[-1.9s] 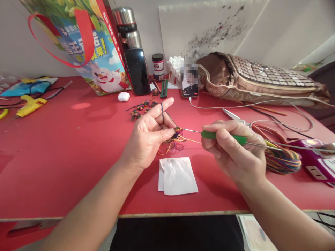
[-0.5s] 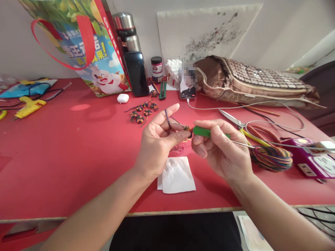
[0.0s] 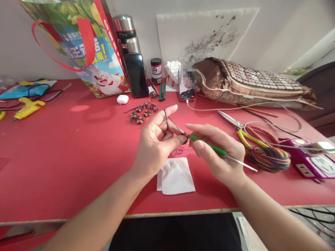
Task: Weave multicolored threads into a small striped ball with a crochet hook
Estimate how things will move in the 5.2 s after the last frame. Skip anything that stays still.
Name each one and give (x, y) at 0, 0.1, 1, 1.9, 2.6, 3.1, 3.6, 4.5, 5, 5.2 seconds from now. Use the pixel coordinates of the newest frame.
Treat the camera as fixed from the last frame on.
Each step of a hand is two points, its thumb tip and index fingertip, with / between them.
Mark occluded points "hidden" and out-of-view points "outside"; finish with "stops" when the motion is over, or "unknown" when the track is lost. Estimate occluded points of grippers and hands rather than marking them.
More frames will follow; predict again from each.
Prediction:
green-handled crochet hook: (207, 145) (206, 149) (209, 145) (208, 146) (216, 139) (223, 140) (226, 140) (225, 147) (226, 144) (227, 142)
small multicolored woven thread ball: (185, 138) (184, 139) (187, 131) (189, 132) (193, 146) (190, 148) (188, 143) (184, 135) (185, 133) (186, 132)
left hand: (194, 136)/(177, 106) (194, 136)/(179, 108) (190, 131)/(180, 103) (192, 132)/(184, 103) (195, 148)/(198, 113) (194, 149)/(200, 112) (190, 143)/(195, 109) (190, 135)/(189, 107) (187, 132)/(184, 105) (189, 131)/(185, 107)
right hand: (189, 142)/(185, 130) (190, 144)/(181, 133) (199, 138)/(187, 128) (196, 141)/(191, 124) (218, 117)/(204, 142) (220, 116)/(207, 143) (216, 116)/(206, 140) (222, 127)/(196, 139) (222, 123)/(203, 134) (222, 121)/(204, 135)

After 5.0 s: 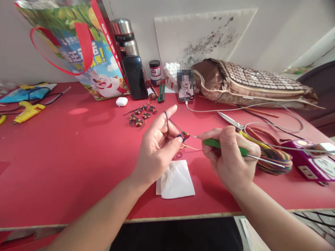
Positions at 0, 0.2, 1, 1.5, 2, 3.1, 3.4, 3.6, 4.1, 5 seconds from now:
green-handled crochet hook: (225, 147) (227, 146) (225, 142) (227, 141) (222, 139) (201, 154) (199, 156) (199, 152) (206, 149) (208, 146)
small multicolored woven thread ball: (184, 136) (185, 135) (186, 138) (187, 143) (188, 147) (184, 139) (182, 139) (184, 137) (185, 138) (188, 136)
left hand: (186, 135)/(182, 108) (187, 134)/(184, 110) (187, 138)/(183, 111) (190, 145)/(191, 116) (190, 144)/(198, 117) (193, 139)/(174, 103) (193, 140)/(175, 102) (191, 140)/(172, 102) (191, 138)/(175, 102) (193, 138)/(181, 113)
right hand: (221, 126)/(202, 137) (221, 124)/(203, 138) (215, 117)/(204, 139) (224, 113)/(205, 139) (221, 109)/(202, 140) (189, 147)/(178, 133) (185, 147)/(169, 133) (188, 141)/(182, 126) (193, 146)/(187, 137) (197, 141)/(188, 124)

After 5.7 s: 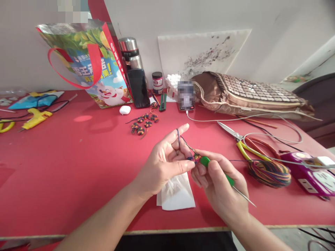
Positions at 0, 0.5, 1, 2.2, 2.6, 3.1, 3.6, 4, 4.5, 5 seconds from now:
green-handled crochet hook: (217, 172) (210, 169) (213, 175) (198, 151) (199, 150) (205, 153) (198, 150) (196, 149) (205, 156) (195, 163)
small multicolored woven thread ball: (194, 159) (197, 162) (197, 169) (181, 156) (180, 155) (176, 151) (180, 151) (178, 144) (182, 145) (180, 150)
left hand: (201, 165)/(189, 125) (203, 164)/(192, 129) (203, 173)/(202, 132) (187, 157)/(191, 123) (186, 157)/(190, 124) (182, 154)/(182, 122) (182, 156)/(184, 125) (182, 147)/(174, 119) (190, 147)/(173, 113) (193, 151)/(173, 115)
right hand: (209, 161)/(198, 153) (211, 158)/(201, 157) (208, 162)/(204, 167) (189, 140)/(190, 153) (191, 138)/(190, 150) (192, 151)/(190, 148) (195, 145)/(189, 146) (193, 137)/(186, 140) (193, 145)/(186, 147) (182, 153)/(178, 150)

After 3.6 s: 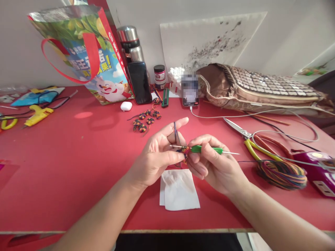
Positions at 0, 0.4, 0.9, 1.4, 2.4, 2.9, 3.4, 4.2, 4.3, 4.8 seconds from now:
green-handled crochet hook: (206, 150) (203, 148) (213, 156) (202, 163) (206, 159) (204, 155) (199, 153) (208, 144) (211, 149) (219, 145)
small multicolored woven thread ball: (185, 151) (182, 142) (187, 144) (184, 149) (183, 145) (179, 141) (182, 142) (188, 154) (188, 155) (193, 161)
left hand: (187, 156)/(189, 122) (187, 146)/(177, 115) (196, 146)/(177, 109) (199, 150)/(177, 111) (190, 142)/(179, 110) (185, 138)/(168, 106) (188, 140)/(169, 112) (196, 158)/(187, 120) (194, 156)/(187, 120) (199, 169)/(194, 123)
right hand: (203, 145)/(195, 146) (199, 136)/(191, 138) (199, 144)/(192, 146) (187, 152)/(182, 149) (195, 151)/(188, 147) (196, 148)/(189, 142) (191, 145)/(183, 141) (199, 141)/(196, 148) (200, 140)/(197, 150) (204, 131)/(204, 152)

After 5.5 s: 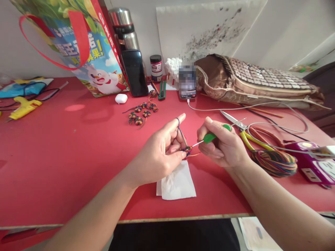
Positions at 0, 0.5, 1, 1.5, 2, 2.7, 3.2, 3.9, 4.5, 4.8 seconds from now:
green-handled crochet hook: (218, 133) (218, 133) (216, 137) (213, 148) (216, 147) (202, 165) (221, 152) (224, 135) (211, 136) (207, 138)
small multicolored woven thread ball: (187, 150) (186, 149) (185, 150) (182, 149) (182, 138) (182, 135) (183, 137) (188, 142) (187, 133) (186, 134)
left hand: (191, 154)/(185, 115) (188, 153)/(185, 115) (183, 152)/(185, 119) (183, 151)/(181, 121) (192, 141)/(174, 115) (184, 133)/(180, 105) (182, 139)/(184, 109) (195, 141)/(191, 113) (194, 137)/(183, 110) (191, 133)/(183, 110)
right hand: (205, 117)/(201, 140) (203, 117)/(200, 139) (199, 120)/(198, 142) (196, 134)/(195, 155) (206, 133)/(192, 142) (183, 153)/(180, 144) (207, 135)/(195, 147) (217, 114)/(203, 138) (205, 120)/(195, 130) (200, 125)/(190, 131)

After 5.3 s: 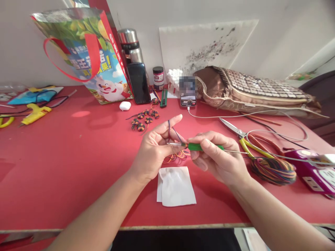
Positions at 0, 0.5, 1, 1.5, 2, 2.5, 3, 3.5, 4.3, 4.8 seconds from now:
green-handled crochet hook: (205, 148) (205, 141) (203, 142) (201, 140) (204, 139) (204, 141) (203, 140) (202, 141) (206, 143) (208, 143)
small multicolored woven thread ball: (184, 146) (184, 138) (184, 138) (182, 137) (185, 135) (185, 137) (186, 136) (183, 136) (181, 134) (179, 133)
left hand: (193, 147)/(185, 118) (188, 135)/(180, 114) (190, 137)/(178, 115) (185, 134)/(176, 114) (188, 137)/(179, 118) (187, 136)/(179, 119) (192, 137)/(180, 117) (190, 138)/(178, 115) (186, 133)/(173, 114) (184, 134)/(171, 112)
right hand: (201, 141)/(191, 146) (201, 133)/(192, 134) (202, 131)/(191, 132) (199, 131)/(189, 132) (204, 128)/(194, 129) (206, 130)/(194, 132) (203, 128)/(192, 133) (198, 129)/(189, 133) (203, 136)/(193, 133) (205, 137)/(194, 133)

